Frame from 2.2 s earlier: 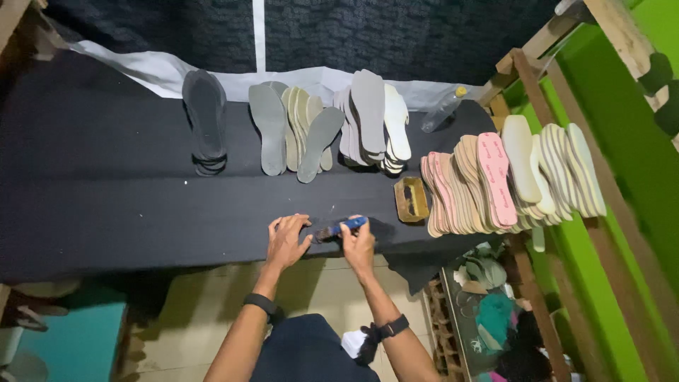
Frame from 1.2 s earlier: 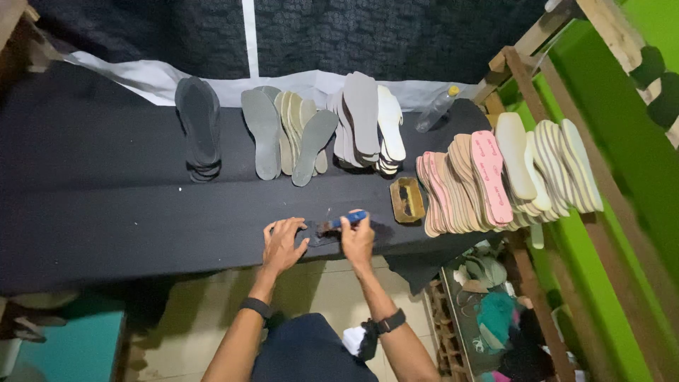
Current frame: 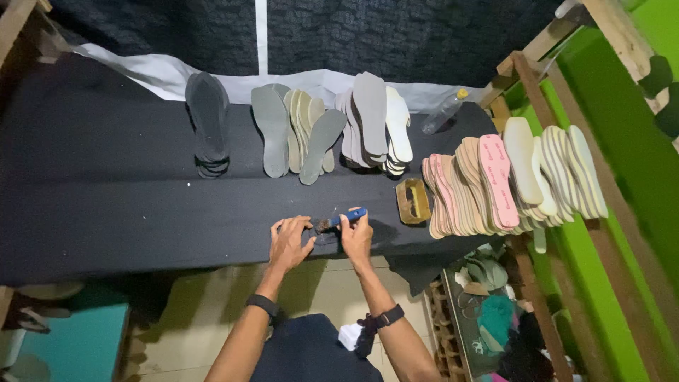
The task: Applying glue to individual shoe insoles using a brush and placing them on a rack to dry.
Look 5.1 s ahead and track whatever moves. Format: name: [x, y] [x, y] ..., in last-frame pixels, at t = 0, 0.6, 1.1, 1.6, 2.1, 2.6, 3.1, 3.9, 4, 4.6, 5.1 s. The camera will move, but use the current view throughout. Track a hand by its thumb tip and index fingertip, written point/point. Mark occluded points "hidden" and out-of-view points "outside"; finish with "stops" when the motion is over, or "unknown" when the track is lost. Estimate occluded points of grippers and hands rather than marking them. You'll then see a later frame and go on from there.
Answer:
blue-handled glue brush: [343, 219] [352, 222] [437, 211] [447, 201] [450, 193] [442, 185] [347, 211] [330, 209] [329, 205] stops
left hand: [313, 239]/[308, 226] [316, 238]/[312, 224] [317, 236]/[313, 220] [327, 238]/[323, 223] [327, 232]/[324, 219] [338, 235]/[337, 221] [351, 257]/[348, 237] stops
right hand: [346, 216]/[353, 213] [356, 219]/[362, 216] [434, 209]/[441, 210] [447, 198]/[456, 195] [448, 192]/[455, 186] [440, 185]/[447, 177] [350, 210]/[347, 201] [329, 210]/[328, 203] [329, 206]/[328, 198] [331, 201]/[330, 193] [334, 203]/[332, 196]

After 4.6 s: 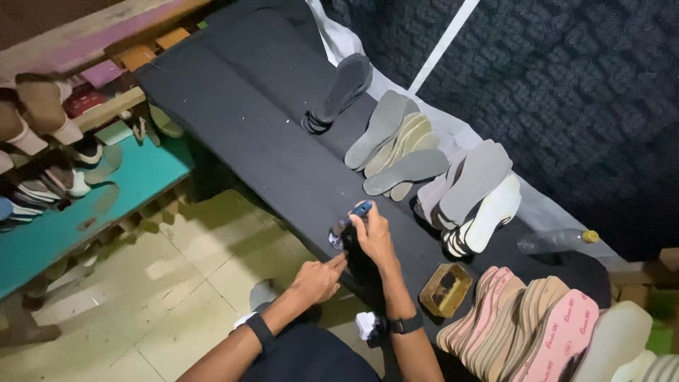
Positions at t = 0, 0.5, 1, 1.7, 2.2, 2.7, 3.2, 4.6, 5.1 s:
blue-handled glue brush: [353, 215] [352, 219] [350, 224] [361, 217] [353, 218] [361, 219] [372, 224] [371, 251] [368, 289]
left hand: [335, 286]/[342, 259] [335, 285]/[341, 260] [336, 286]/[343, 259] [334, 286]/[341, 257] [335, 285]/[342, 257] [334, 286]/[342, 258] [332, 287]/[342, 259] [310, 254]/[321, 234] [278, 231]/[290, 219]
right hand: [354, 214]/[359, 207] [354, 218]/[359, 210] [354, 224]/[358, 217] [362, 215]/[367, 211] [357, 214]/[364, 211] [360, 216]/[369, 216] [369, 221]/[378, 218] [373, 246]/[382, 245] [366, 283]/[375, 291]

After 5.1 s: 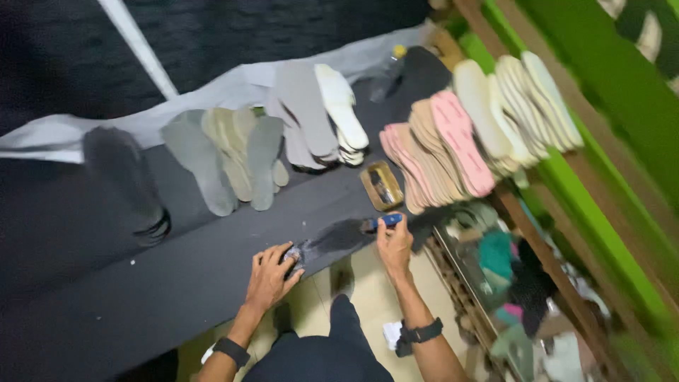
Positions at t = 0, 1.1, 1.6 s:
blue-handled glue brush: [382, 223] [389, 182] [395, 172]
left hand: [301, 270]/[296, 256] [313, 278]/[297, 247] [299, 260]/[292, 245]
right hand: [377, 221]/[385, 218] [388, 192]/[405, 182] [384, 271]/[388, 274]

